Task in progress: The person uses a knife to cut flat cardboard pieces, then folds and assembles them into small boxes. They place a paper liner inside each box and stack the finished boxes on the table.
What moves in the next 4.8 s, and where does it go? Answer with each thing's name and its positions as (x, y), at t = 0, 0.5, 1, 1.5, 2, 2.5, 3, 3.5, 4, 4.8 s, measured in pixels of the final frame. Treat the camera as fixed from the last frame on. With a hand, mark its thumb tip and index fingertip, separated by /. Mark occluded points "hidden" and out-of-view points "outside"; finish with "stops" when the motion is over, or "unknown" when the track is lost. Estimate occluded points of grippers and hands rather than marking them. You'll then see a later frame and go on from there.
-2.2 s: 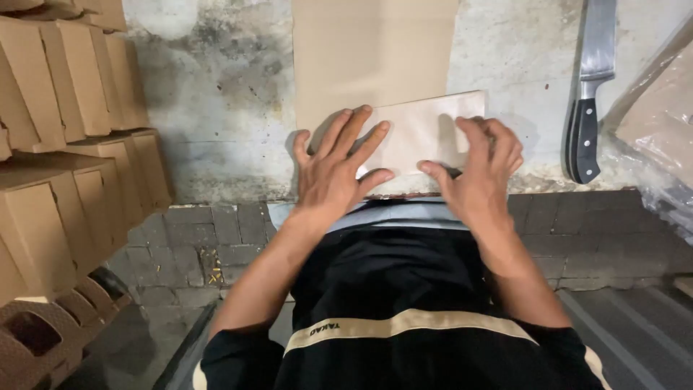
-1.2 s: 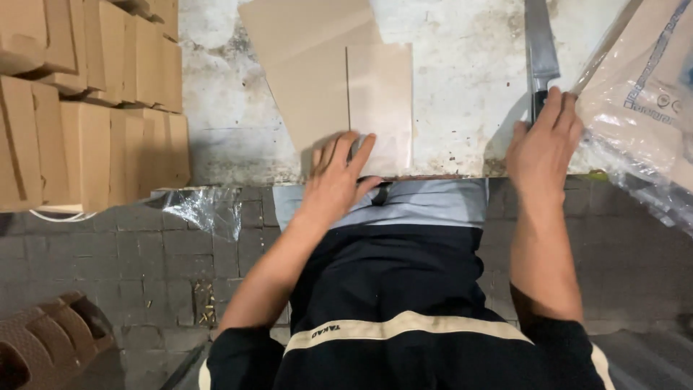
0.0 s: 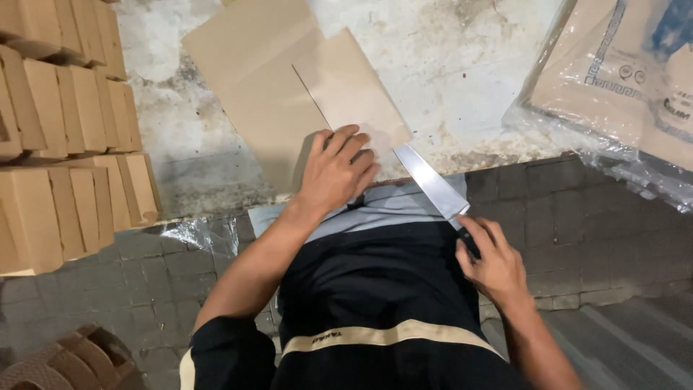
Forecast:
black-handled kitchen knife: (435, 193) (421, 174) (413, 160) (416, 158) (436, 214) (432, 186) (425, 171) (424, 163) (440, 161) (478, 144)
glossy paper liner: (352, 97) (350, 83) (363, 73) (367, 79) (377, 124) (385, 138) (383, 141) (382, 143) (384, 150) (382, 151)
left hand: (376, 158)/(370, 156) (401, 135)/(395, 93) (403, 144)/(413, 100) (402, 146)/(412, 103) (420, 193)/(427, 145) (404, 152)/(397, 105) (403, 156)/(400, 108) (404, 156)/(402, 108) (404, 161)/(403, 113) (365, 199)/(350, 188)
right hand: (460, 240)/(459, 220) (427, 218)/(422, 219) (414, 198)/(419, 207) (412, 194)/(417, 204) (434, 256)/(444, 265) (419, 220)/(426, 237) (412, 211)/(411, 225) (413, 204)/(414, 214) (433, 205)/(426, 200) (456, 195)/(452, 184)

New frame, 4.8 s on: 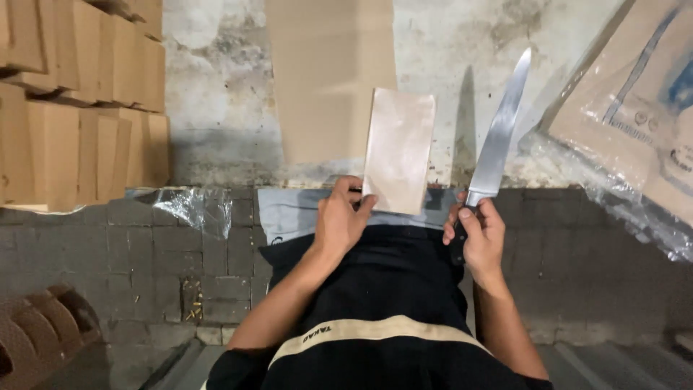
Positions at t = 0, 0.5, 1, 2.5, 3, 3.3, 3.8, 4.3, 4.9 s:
black-handled kitchen knife: (493, 160) (511, 174) (499, 187) (410, 219) (413, 221) (411, 220) (394, 207) (384, 183) (434, 183)
glossy paper liner: (398, 152) (394, 81) hidden (303, 110) (304, 109) (305, 111) (336, 125) stops
brown paper strip: hidden (455, 38) (437, 24) stops
left hand: (375, 196)/(360, 183) (377, 52)/(384, 52) unknown
right hand: (463, 207)/(460, 195) (470, 218)/(468, 207) (457, 230)/(458, 218) (428, 260)/(432, 268) (428, 263)/(432, 271) (427, 261)/(432, 270) (406, 244)/(410, 253) (387, 215)/(391, 228) (433, 229)/(430, 236)

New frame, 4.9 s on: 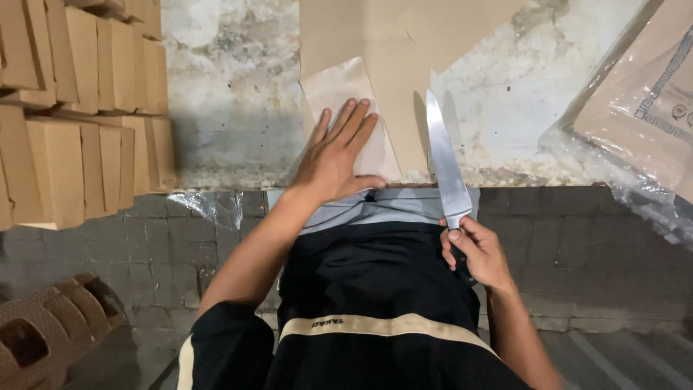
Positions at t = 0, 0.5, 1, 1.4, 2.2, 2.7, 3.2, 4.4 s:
black-handled kitchen knife: (452, 186) (444, 215) (422, 203) (415, 173) (512, 148) (540, 67) (548, 76) (548, 76)
glossy paper liner: (352, 125) (356, 129) (377, 161) (378, 155) (375, 152) (376, 152) (381, 158) (382, 173)
left hand: (386, 188)/(374, 118) (370, 156)/(375, 118) (391, 177)/(389, 117) (400, 147)/(391, 96) (389, 145)/(372, 87) (383, 140)/(376, 97) (384, 141)/(379, 90) (376, 156)/(358, 122)
right hand: (450, 232)/(446, 239) (447, 256)/(454, 268) (419, 240)/(422, 253) (402, 212)/(398, 221) (500, 213)/(509, 190) (527, 144)/(548, 103) (445, 141)/(455, 113) (387, 164)/(399, 153)

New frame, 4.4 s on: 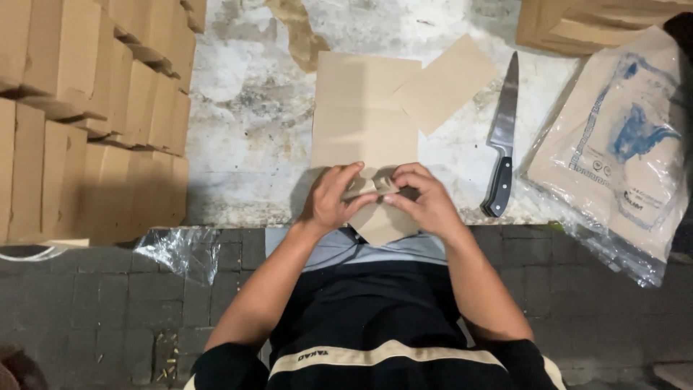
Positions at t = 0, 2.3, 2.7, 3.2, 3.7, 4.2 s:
glossy paper liner: (379, 208) (433, 100) stops
small kraft cardboard box: hidden hidden (403, 175) (385, 186) (332, 161) (335, 147)
left hand: (376, 191)/(363, 161) (355, 152)/(345, 134) (392, 234)/(398, 187) (373, 169)/(354, 159) (266, 114)/(265, 110) (274, 107)/(276, 104)

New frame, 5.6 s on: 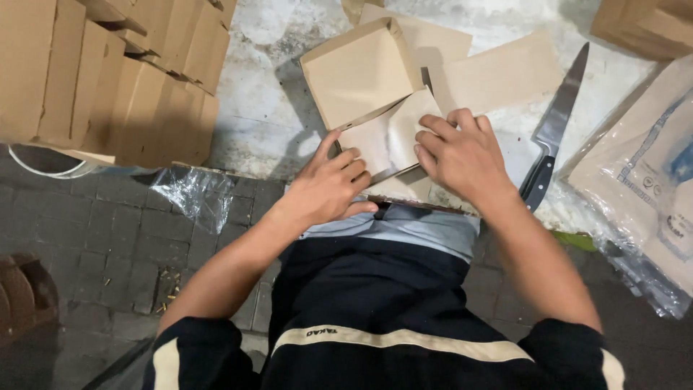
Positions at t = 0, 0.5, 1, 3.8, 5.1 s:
glossy paper liner: (390, 139) (374, 150) (377, 152) hidden hidden
small kraft cardboard box: hidden hidden hidden outside (425, 168)
left hand: (380, 206)/(364, 178) (364, 200)/(351, 185) (329, 90)/(299, 74) (250, 174)/(225, 156) (402, 207)/(415, 190)
right hand: (417, 144)/(422, 139) (405, 158)/(417, 150) (400, 186)/(446, 131) outside (396, 216)/(455, 181)

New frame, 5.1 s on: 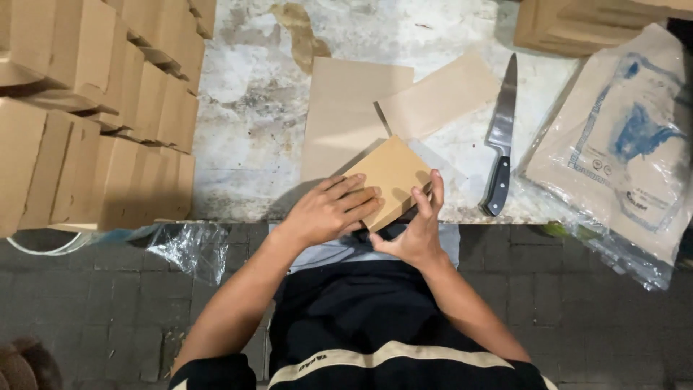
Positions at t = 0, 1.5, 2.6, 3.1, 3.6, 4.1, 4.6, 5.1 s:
glossy paper liner: (439, 97) (479, 113) (341, 172) (344, 173) (343, 174) (343, 174) hidden hidden
small kraft cardboard box: (388, 182) (327, 142) (330, 145) (330, 145) (330, 145) (347, 162) (348, 170) (338, 184)
left hand: (371, 222)/(379, 203) (354, 174)/(334, 115) (301, 193)/(311, 187) (318, 197)/(314, 203) (288, 158)/(277, 142) (298, 168)/(305, 152) (336, 218)/(326, 187) (303, 233)/(311, 226)
right hand: (370, 231)/(412, 189) (534, 139)/(552, 110) (392, 142)/(377, 146) (377, 199)/(392, 170) (380, 201)/(405, 155) (376, 188)/(408, 152) (391, 194)/(414, 153) (385, 174)/(391, 161)

